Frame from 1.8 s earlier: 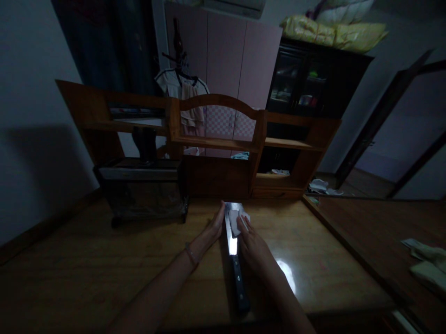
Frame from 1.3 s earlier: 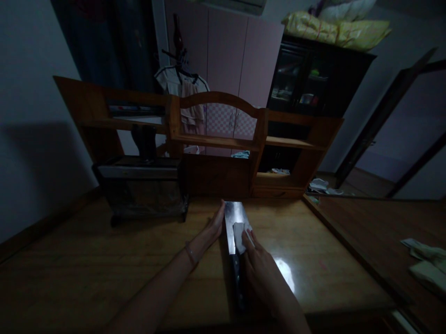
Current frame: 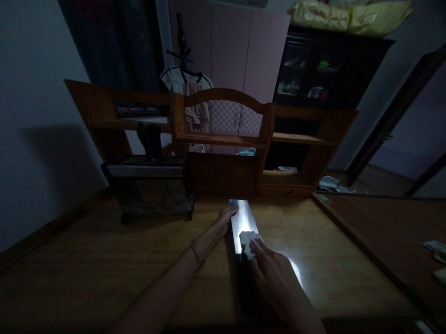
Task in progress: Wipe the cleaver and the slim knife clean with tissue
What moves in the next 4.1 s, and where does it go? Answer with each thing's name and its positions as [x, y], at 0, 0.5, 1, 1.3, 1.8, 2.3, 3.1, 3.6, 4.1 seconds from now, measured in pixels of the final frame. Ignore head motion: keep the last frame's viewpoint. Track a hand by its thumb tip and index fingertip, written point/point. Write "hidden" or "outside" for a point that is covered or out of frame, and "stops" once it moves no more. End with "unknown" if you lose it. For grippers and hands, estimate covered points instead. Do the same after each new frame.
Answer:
white tissue: [248, 242] [245, 225] [238, 245] [235, 255] [238, 287] [271, 277] [242, 304] [267, 305] [278, 281]
right hand: [257, 259]/[247, 252] [253, 243]/[243, 223] [242, 268]/[236, 244] [243, 281]/[233, 251] [255, 320]/[238, 283] [289, 326]/[283, 291] outside/[243, 298] outside/[271, 302] outside/[291, 303]

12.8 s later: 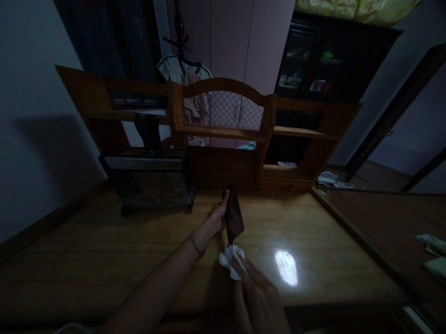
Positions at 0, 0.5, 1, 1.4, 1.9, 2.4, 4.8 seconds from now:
steel cleaver with black handle: [234, 226] [234, 220] [235, 213] [235, 219] [235, 221] [235, 222] hidden
white tissue: [232, 260] [260, 241] [235, 237] [238, 241] [235, 244] [232, 240] [236, 247]
right hand: [244, 284]/[231, 256] [261, 277]/[259, 246] [235, 267]/[234, 237] [243, 270]/[240, 241] [241, 271]/[235, 242] [235, 260]/[226, 241] [242, 273]/[233, 249]

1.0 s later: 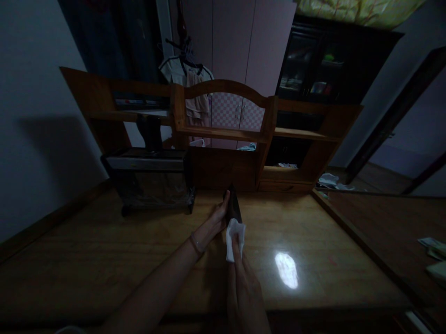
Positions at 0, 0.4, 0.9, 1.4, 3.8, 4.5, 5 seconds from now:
steel cleaver with black handle: [235, 214] [235, 220] [236, 222] [235, 224] hidden [235, 230] [238, 231]
white tissue: [235, 238] [239, 242] [235, 245] [232, 241] [236, 249] [242, 278] [278, 292]
right hand: [235, 268]/[235, 238] [243, 272]/[240, 242] [241, 273]/[235, 243] [236, 262]/[227, 243] [242, 275]/[233, 250] [252, 308]/[240, 280] [288, 313]/[275, 282]

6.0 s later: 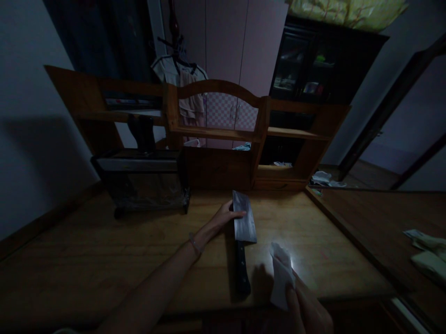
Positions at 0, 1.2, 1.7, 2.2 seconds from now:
steel cleaver with black handle: [243, 232] [242, 225] [243, 226] [245, 223]
white tissue: [282, 276] [280, 278] [270, 263] [233, 235]
right hand: [290, 294]/[282, 267] [288, 298]/[281, 270] [276, 282]/[268, 254] [236, 258]/[228, 234]

